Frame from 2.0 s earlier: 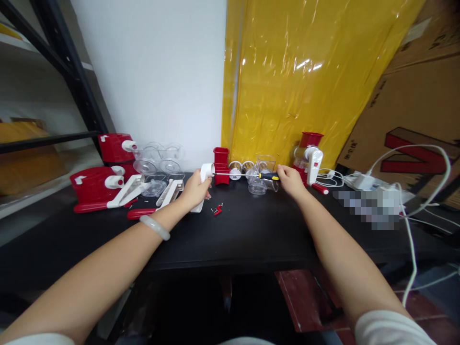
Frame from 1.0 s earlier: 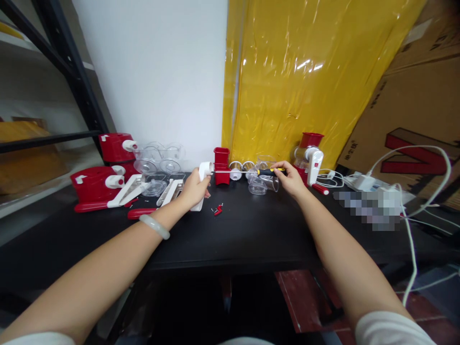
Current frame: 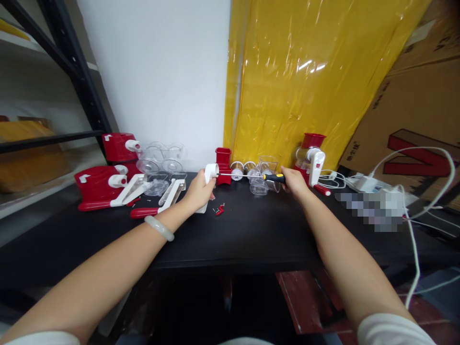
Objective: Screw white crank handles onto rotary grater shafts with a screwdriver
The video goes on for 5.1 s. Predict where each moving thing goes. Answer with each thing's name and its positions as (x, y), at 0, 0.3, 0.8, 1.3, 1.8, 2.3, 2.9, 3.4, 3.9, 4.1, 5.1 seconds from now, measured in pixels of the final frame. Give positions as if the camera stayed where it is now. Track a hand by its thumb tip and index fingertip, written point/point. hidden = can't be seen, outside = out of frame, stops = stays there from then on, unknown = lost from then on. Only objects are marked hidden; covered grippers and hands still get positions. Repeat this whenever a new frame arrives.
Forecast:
right hand: (279, 164)/(282, 178) (279, 165)/(285, 175) (280, 165)/(283, 167) (282, 166)/(284, 167) (277, 164)/(278, 177) (279, 166)/(282, 169) (287, 160)/(280, 173) (279, 165)/(282, 171) (276, 170)/(280, 168) (276, 169)/(281, 168) (279, 164)/(283, 172)

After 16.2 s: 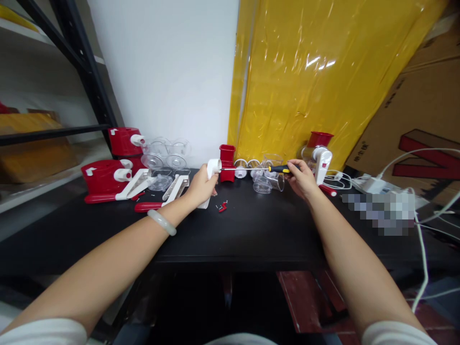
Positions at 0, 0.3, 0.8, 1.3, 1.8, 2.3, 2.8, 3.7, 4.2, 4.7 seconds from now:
right hand: (287, 163)/(291, 163) (287, 167)/(290, 163) (287, 169)/(293, 160) (290, 161)/(288, 168) (285, 167)/(290, 165) (289, 162)/(290, 169) (292, 166)/(295, 161) (295, 161)/(291, 166) (287, 162)/(288, 173) (286, 169)/(292, 162)

